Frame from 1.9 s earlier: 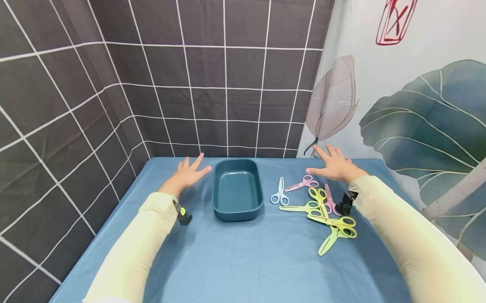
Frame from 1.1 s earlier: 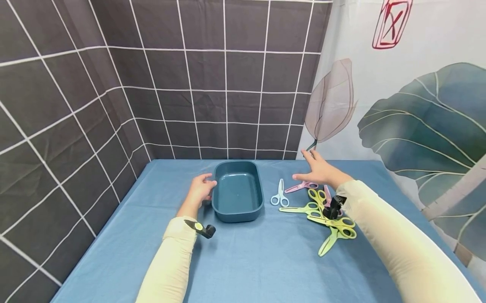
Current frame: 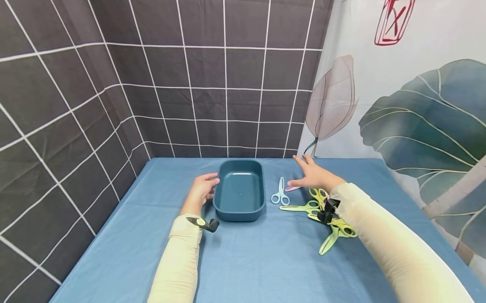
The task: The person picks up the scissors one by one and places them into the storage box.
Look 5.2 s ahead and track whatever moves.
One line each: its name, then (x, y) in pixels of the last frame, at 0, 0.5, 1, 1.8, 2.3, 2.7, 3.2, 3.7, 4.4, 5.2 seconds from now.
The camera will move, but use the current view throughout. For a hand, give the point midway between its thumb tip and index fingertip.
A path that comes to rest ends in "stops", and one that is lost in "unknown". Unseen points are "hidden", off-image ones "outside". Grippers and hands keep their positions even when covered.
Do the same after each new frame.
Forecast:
light blue scissors: (280, 193) (280, 193) (280, 193) (279, 191) (279, 190) (279, 185) (274, 175) (260, 172) (243, 174) (240, 187)
right hand: (294, 169) (284, 176) (279, 188) (279, 198) (279, 198) (278, 192) (274, 183) (260, 179) (244, 182) (241, 193)

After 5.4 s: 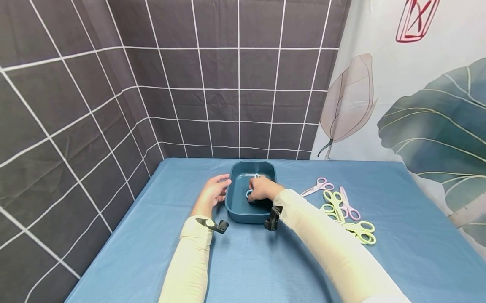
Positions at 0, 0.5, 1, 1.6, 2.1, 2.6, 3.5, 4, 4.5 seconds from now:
right hand: (254, 196) (254, 198) (251, 184) (269, 167) (290, 170) (304, 175) (311, 188) (317, 193) (318, 194)

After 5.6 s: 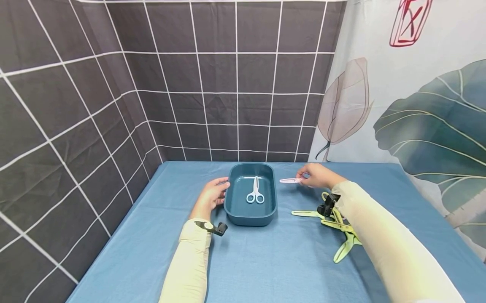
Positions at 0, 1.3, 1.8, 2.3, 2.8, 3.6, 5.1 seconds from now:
pink scissors: (298, 180) (254, 183) (252, 197) (252, 202) stops
right hand: (304, 182) (260, 183) (258, 197) (259, 203) (258, 203) (262, 184) (314, 185)

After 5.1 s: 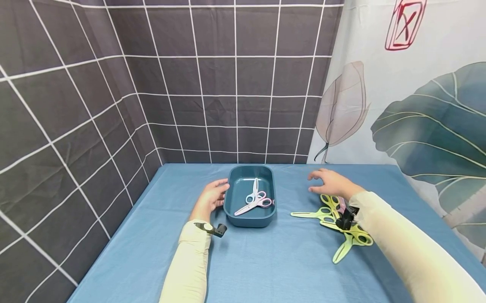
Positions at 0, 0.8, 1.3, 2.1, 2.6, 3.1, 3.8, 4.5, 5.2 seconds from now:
yellow scissors: (333, 208) (333, 208) (333, 208) (333, 206) (331, 201) (331, 196) (323, 189) (295, 183) (272, 182)
right hand: (313, 186) (323, 198) (323, 201) (323, 195) (322, 189) (322, 183) (316, 176) (289, 169) (268, 168)

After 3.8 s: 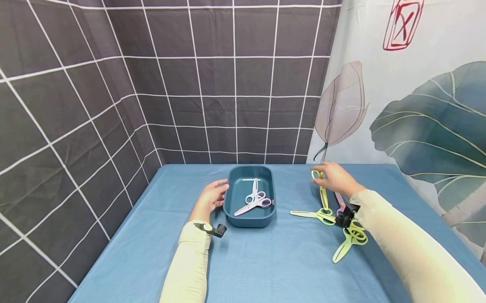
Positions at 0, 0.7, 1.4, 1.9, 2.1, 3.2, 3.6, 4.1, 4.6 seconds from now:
yellow scissors: (322, 189) (294, 183) (272, 182) (263, 192) (262, 196) (263, 202) stops
right hand: (315, 176) (289, 169) (267, 168) (256, 179) (255, 183) (257, 193) (258, 187) (269, 181) (294, 180)

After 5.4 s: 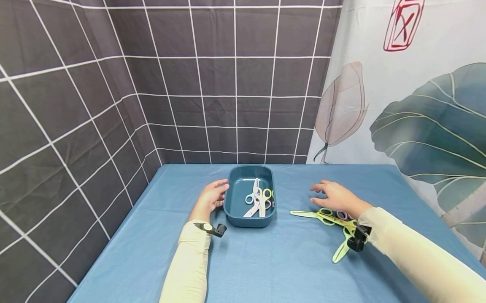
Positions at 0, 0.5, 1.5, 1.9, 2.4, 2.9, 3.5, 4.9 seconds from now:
light green scissors: (315, 215) (315, 215) (314, 214) (309, 211) (301, 204) (291, 198) (270, 182) (252, 208)
right hand: (314, 196) (315, 204) (316, 217) (311, 213) (302, 208) (294, 202) (273, 187) (256, 209)

